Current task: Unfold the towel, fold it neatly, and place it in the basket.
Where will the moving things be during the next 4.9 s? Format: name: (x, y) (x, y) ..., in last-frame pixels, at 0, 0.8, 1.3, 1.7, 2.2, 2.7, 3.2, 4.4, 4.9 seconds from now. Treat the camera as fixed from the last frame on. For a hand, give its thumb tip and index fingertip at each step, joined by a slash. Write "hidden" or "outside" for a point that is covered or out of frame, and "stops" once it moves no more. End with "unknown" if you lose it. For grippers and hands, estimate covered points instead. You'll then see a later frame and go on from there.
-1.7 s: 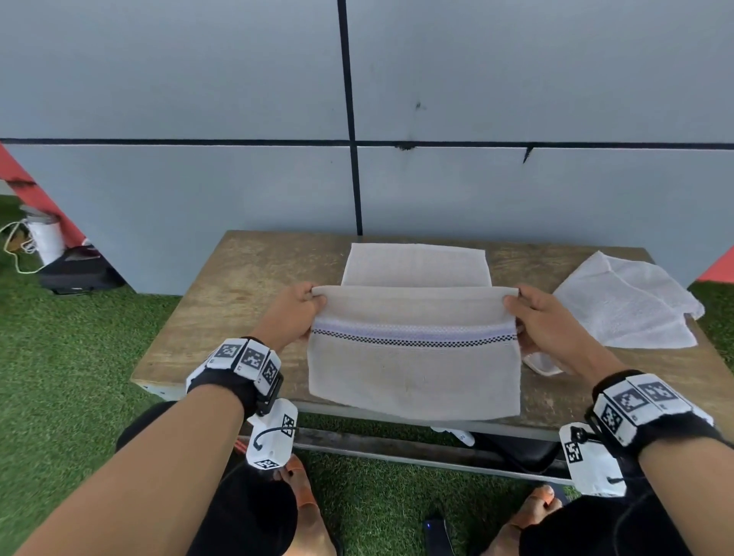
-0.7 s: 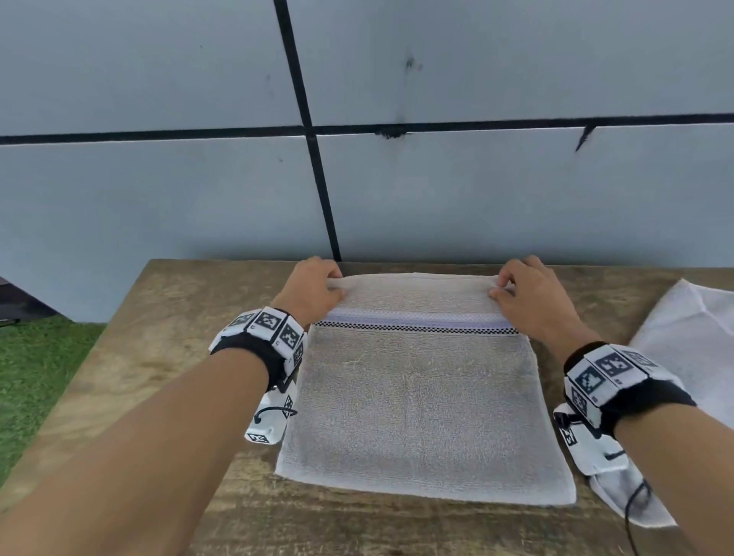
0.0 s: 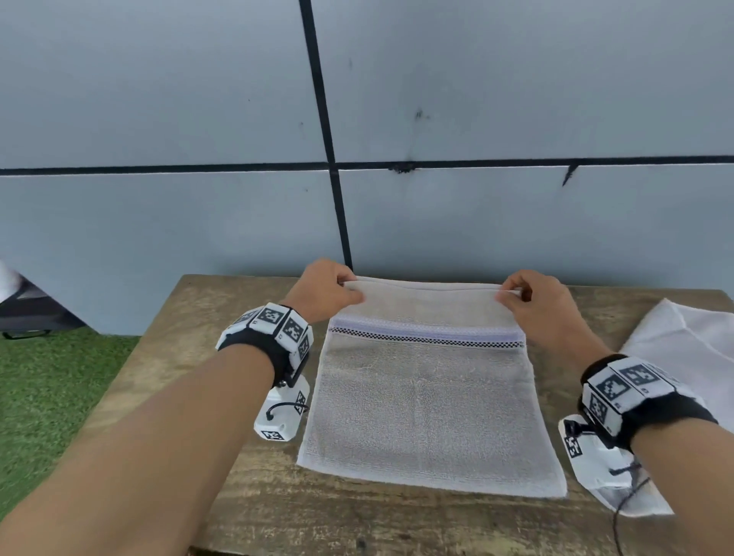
pale towel with checkered stripe: (428, 384) (430, 463) (434, 482) (432, 468) (432, 474) (432, 473) (431, 479) (446, 283) (431, 467)
left hand: (363, 298)/(353, 299) (310, 467)/(319, 459) (308, 460)/(306, 467) (315, 477)/(299, 497) (318, 477)/(301, 501) (315, 483)/(294, 505) (299, 460)/(312, 455) (237, 192)/(247, 207) (300, 510)/(290, 529)
right hand: (498, 294)/(504, 298) (561, 480)/(559, 482) (575, 476)/(591, 488) (566, 498)/(562, 516) outside/(555, 525) (564, 527)/(572, 530) (568, 478)/(564, 478) (701, 206)/(679, 208) (573, 517)/(595, 549)

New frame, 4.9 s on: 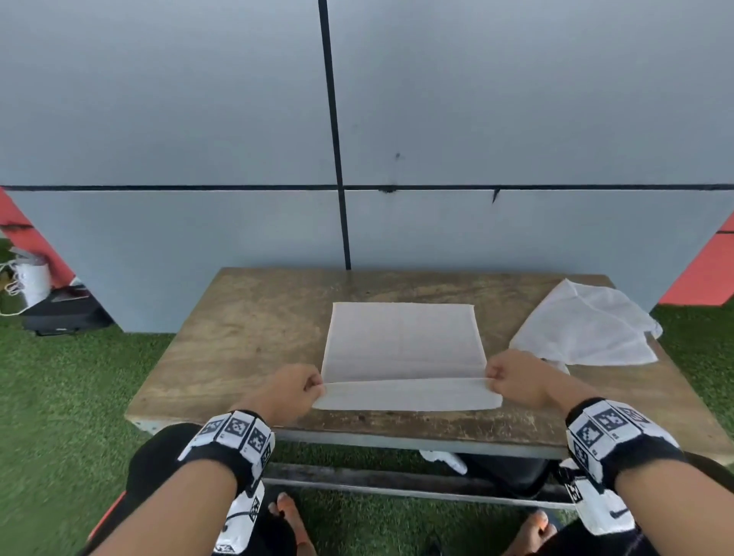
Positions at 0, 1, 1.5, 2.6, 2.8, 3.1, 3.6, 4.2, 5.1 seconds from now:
pale towel with checkered stripe: (406, 357) (407, 353) (412, 381) (409, 374) (409, 372) (409, 377) (409, 378) (409, 312) (402, 372)
left hand: (324, 388)/(319, 397) (327, 346)/(318, 371) (326, 358)/(329, 380) (333, 332)/(324, 346) (333, 330)/(324, 345) (334, 333)/(322, 346) (333, 346)/(326, 349) (324, 310)/(326, 303) (325, 392)/(306, 410)
right hand: (490, 383)/(500, 393) (492, 372)/(492, 383) (502, 364)/(499, 376) (466, 330)/(473, 335) (468, 328)/(474, 333) (468, 335)/(477, 342) (468, 339)/(475, 344) (495, 311)/(496, 307) (488, 392)/(508, 399)

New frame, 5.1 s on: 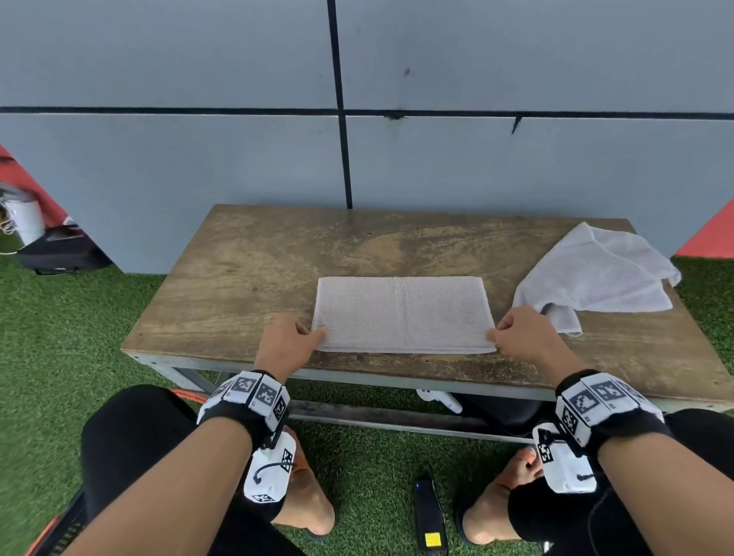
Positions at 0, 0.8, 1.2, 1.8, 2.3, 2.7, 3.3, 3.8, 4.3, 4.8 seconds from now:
pale towel with checkered stripe: (403, 314) (401, 318) (404, 316) (404, 316) (404, 316) (404, 314) (412, 327) (414, 330) (419, 308) (407, 331)
left hand: (323, 331)/(303, 347) (316, 344)/(306, 341) (389, 311)/(388, 283) (378, 312)/(370, 282) (370, 311)/(356, 281) (373, 310)/(354, 283) (352, 340)/(362, 329) (353, 375)/(388, 328) (379, 323)/(380, 337) (370, 299)/(359, 332)
right hand: (491, 335)/(512, 342) (497, 344)/(502, 340) (400, 308)/(399, 279) (413, 311)/(423, 281) (443, 308)/(455, 284) (424, 338)/(442, 342) (460, 341)/(446, 305) (443, 387)/(430, 324) (446, 336)/(434, 334) (438, 332)/(438, 343)

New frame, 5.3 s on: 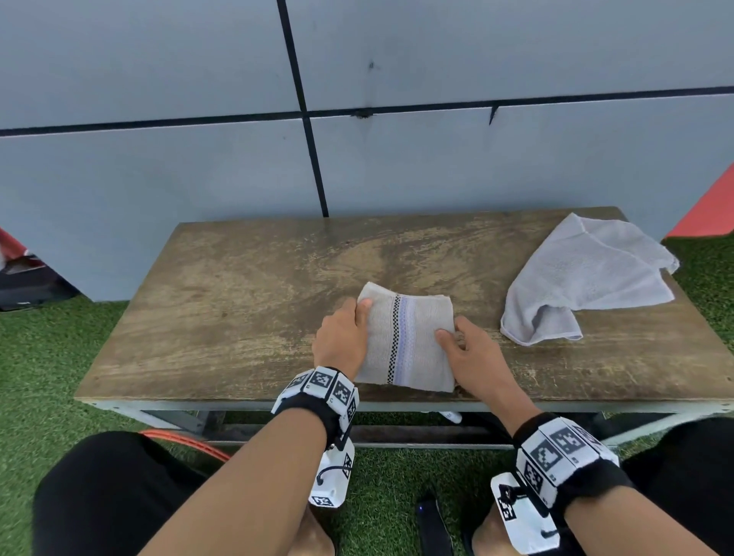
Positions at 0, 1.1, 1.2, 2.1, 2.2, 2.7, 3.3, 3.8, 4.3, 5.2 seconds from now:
pale towel with checkered stripe: (405, 339) (397, 335) (398, 338) (397, 342) (397, 342) (396, 348) (281, 331) outside (87, 535) (141, 528)
left hand: (368, 297)/(360, 322) (360, 307)/(353, 301) (355, 308)/(342, 297) (372, 330)/(347, 305) (370, 329)/(341, 310) (366, 339)/(349, 332) (254, 325)/(244, 311) outside outside (125, 553)/(130, 544)
right hand: (440, 328)/(442, 341) (412, 337)/(406, 315) (419, 335)/(420, 324) (420, 333)/(427, 299) (422, 333)/(433, 301) (421, 343)/(442, 314) (317, 329)/(311, 317) outside (106, 493)/(95, 471) (150, 513)/(155, 490)

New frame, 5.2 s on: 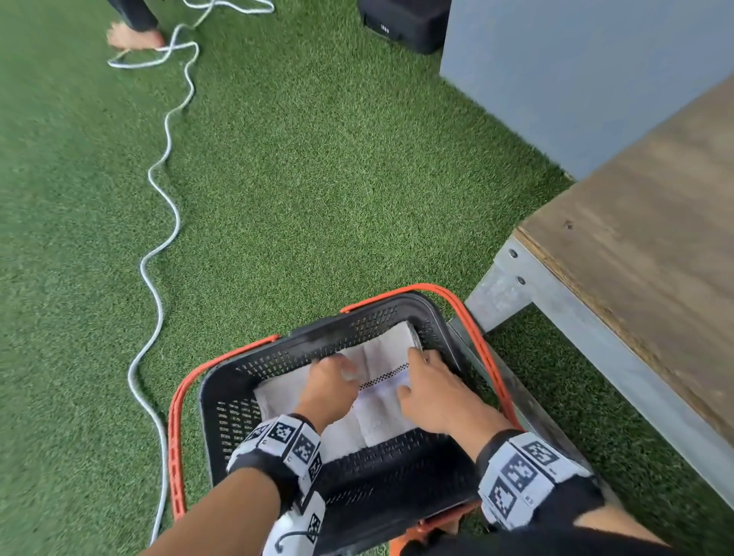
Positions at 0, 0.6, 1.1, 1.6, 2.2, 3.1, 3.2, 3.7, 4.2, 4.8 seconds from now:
pale towel with checkered stripe: (381, 384) (427, 387) hidden hidden hidden hidden hidden hidden hidden hidden
left hand: (349, 378)/(353, 370) (331, 342)/(323, 359) unknown
right hand: (402, 386)/(409, 357) (517, 396)/(511, 419) unknown

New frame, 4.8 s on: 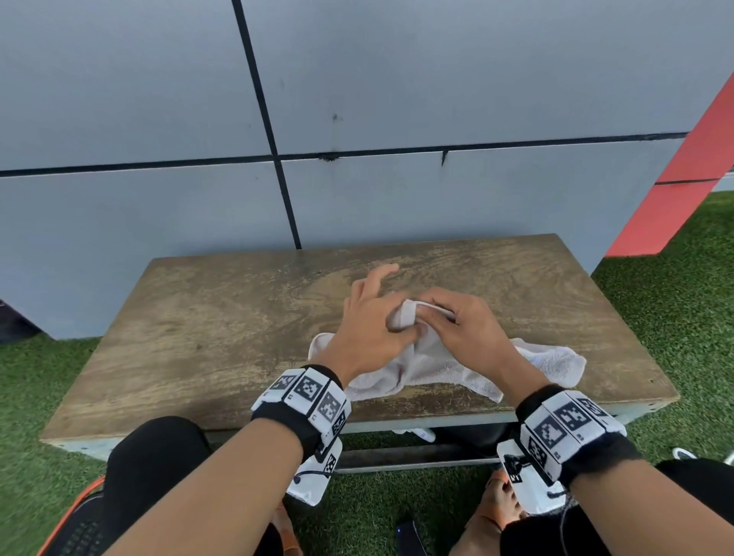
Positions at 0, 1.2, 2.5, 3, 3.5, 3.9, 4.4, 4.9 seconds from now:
pale towel with checkered stripe: (430, 357) (413, 341) (393, 329) (366, 315) (356, 344) (356, 351) (361, 335) (344, 190)
left hand: (419, 326)/(419, 305) (406, 304)/(406, 273) (396, 253)/(396, 251) (297, 229)/(291, 237) (275, 291)/(271, 294) (315, 340)/(297, 350) (341, 330)/(339, 331) (278, 138)/(273, 144)
right hand: (417, 308)/(416, 317) (448, 304)/(456, 323) (433, 282)/(436, 298) (468, 284)/(464, 292) (451, 280)/(441, 287) (403, 316)/(395, 320) (374, 322)/(378, 328) (433, 138)/(427, 145)

